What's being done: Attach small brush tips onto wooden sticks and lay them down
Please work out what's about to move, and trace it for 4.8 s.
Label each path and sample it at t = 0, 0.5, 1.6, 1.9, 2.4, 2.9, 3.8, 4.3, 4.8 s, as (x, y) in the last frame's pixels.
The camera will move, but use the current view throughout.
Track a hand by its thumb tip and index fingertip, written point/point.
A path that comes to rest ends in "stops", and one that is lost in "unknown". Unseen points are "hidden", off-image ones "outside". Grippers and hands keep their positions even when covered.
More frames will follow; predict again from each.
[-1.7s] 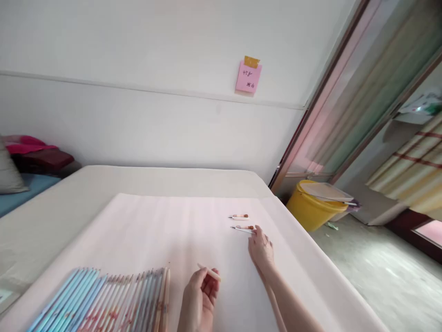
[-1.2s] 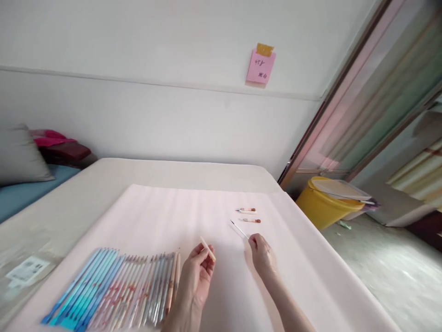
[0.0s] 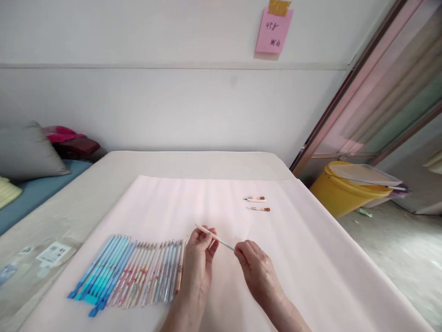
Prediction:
cream pen front barrel: (207, 231) (217, 235) (209, 233) (210, 234) (207, 232) (195, 227) (206, 228) (215, 232) (221, 235)
thin white pen refill: (227, 245) (231, 246) (225, 245) (226, 246) (224, 244) (211, 236) (220, 239) hidden hidden
pen rear barrel with brown topper: (260, 209) (260, 209) hidden hidden hidden (236, 238) (233, 247) (237, 249) (239, 250)
left hand: (213, 232)/(209, 229) (221, 236)/(219, 235) (215, 235)/(209, 232) (215, 235)/(210, 232) (214, 234)/(209, 231) (202, 227)/(197, 225) (214, 230)/(212, 229) (221, 234)/(220, 232) (227, 238)/(227, 236)
right hand: (238, 251)/(238, 257) (237, 248)/(238, 255) (257, 211)/(255, 212) (255, 209)/(255, 214) (247, 209)/(245, 210) (241, 240)/(235, 227) (235, 249)/(227, 246) (238, 249)/(233, 247) (236, 246)/(230, 248)

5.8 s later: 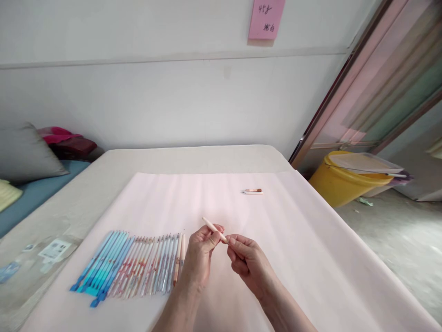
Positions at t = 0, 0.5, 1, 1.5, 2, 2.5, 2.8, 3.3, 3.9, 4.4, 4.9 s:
pen rear barrel with brown topper: (229, 244) (235, 252) (228, 240) (226, 242) (226, 242) (228, 252) (224, 249) (228, 255) (224, 245) (227, 245) (228, 248)
left hand: (221, 231)/(223, 229) (223, 233)/(226, 231) (219, 228)/(220, 231) (213, 226)/(217, 229) (208, 224)/(214, 224) (213, 228)/(217, 227) (213, 228)/(218, 227) (211, 227)/(215, 228) (210, 225)/(216, 225) (208, 223)/(212, 226) (201, 221)/(205, 221)
right hand: (230, 237)/(225, 243) (229, 237)/(230, 250) (226, 239)/(228, 253) (226, 241)/(226, 253) (224, 243)/(226, 254) (229, 241)/(221, 251) (226, 242)/(218, 250) (227, 242)/(218, 254) (226, 242)/(221, 254) (226, 246)/(222, 242) (226, 249)/(223, 250)

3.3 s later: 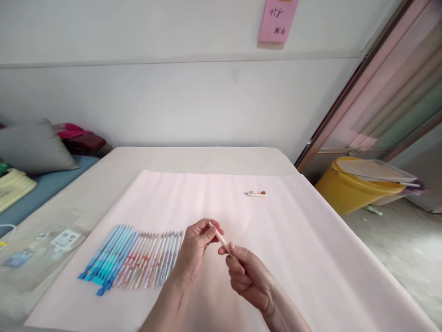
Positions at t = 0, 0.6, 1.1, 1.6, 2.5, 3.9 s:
pen rear barrel with brown topper: (231, 254) (227, 244) (229, 244) (231, 247) (234, 255) (229, 247)
left hand: (215, 225)/(219, 227) (214, 224)/(219, 224) (212, 222)/(215, 225) (205, 219)/(208, 219) (216, 226)/(218, 227) (223, 228)/(228, 232)
right hand: (229, 241)/(220, 252) (229, 241)/(223, 252) (228, 245)/(225, 241) (228, 247)/(225, 248) stops

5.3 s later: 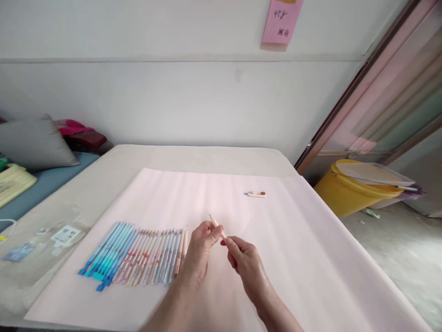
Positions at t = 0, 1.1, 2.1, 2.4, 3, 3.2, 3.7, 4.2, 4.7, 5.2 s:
cream pen front barrel: (217, 226) (216, 228) (217, 230) (205, 225) (210, 229) (210, 232) (196, 242) (189, 241) stops
pen rear barrel with brown topper: (227, 241) (226, 243) (226, 244) (218, 240) (222, 260) (222, 267) (199, 273) (188, 269) stops
left hand: (220, 227)/(223, 229) (207, 221)/(209, 221) (213, 223)/(213, 219) (198, 216)/(196, 213) (209, 223)/(205, 216) (202, 219)/(198, 213) (172, 211)/(168, 208) (174, 212)/(170, 209) (194, 225)/(194, 214) (195, 220)/(196, 215)
right hand: (227, 238)/(224, 249) (225, 240)/(220, 247) (227, 240)/(222, 247) (238, 235)/(226, 237) (221, 253)/(217, 246) (218, 257)/(214, 250) (202, 269)/(197, 255) (200, 284)/(189, 275) (240, 232)/(237, 231) (259, 201)/(251, 194)

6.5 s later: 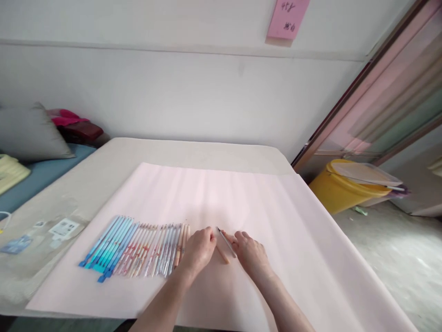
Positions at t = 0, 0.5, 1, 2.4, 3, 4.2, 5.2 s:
cream pen front barrel: (222, 253) (223, 260) (222, 261) (208, 221) (212, 225) (203, 220) (199, 218)
thin white pen refill: (226, 242) (227, 237) (231, 227) (224, 235) (224, 240) (214, 229) (213, 228)
left hand: (212, 237)/(213, 242) (222, 253)/(222, 256) (219, 250)/(221, 258) (211, 218)/(211, 222) (214, 223)/(215, 225) (205, 218)/(203, 221) (204, 216)/(201, 219)
right hand: (237, 241)/(237, 243) (237, 250)/(226, 232) (241, 241)/(237, 244) (233, 245)/(229, 248) (228, 247)/(227, 250) (234, 238)/(236, 239) (231, 242)/(229, 248)

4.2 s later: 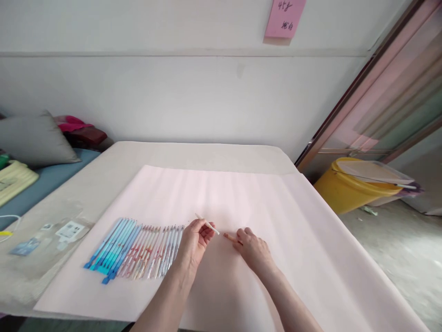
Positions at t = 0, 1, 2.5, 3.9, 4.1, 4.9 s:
cream pen front barrel: (204, 221) (201, 219) (210, 223) (216, 224) stops
left hand: (206, 220)/(204, 222) (205, 217)/(203, 221) (214, 223)/(216, 228) (221, 226)/(224, 232) (220, 226)/(219, 234) (218, 224)/(217, 223)
right hand: (236, 240)/(239, 240) (233, 243)/(230, 250) (230, 244)/(228, 251) (227, 237)/(224, 246) (224, 237)/(225, 251) (223, 236)/(225, 250)

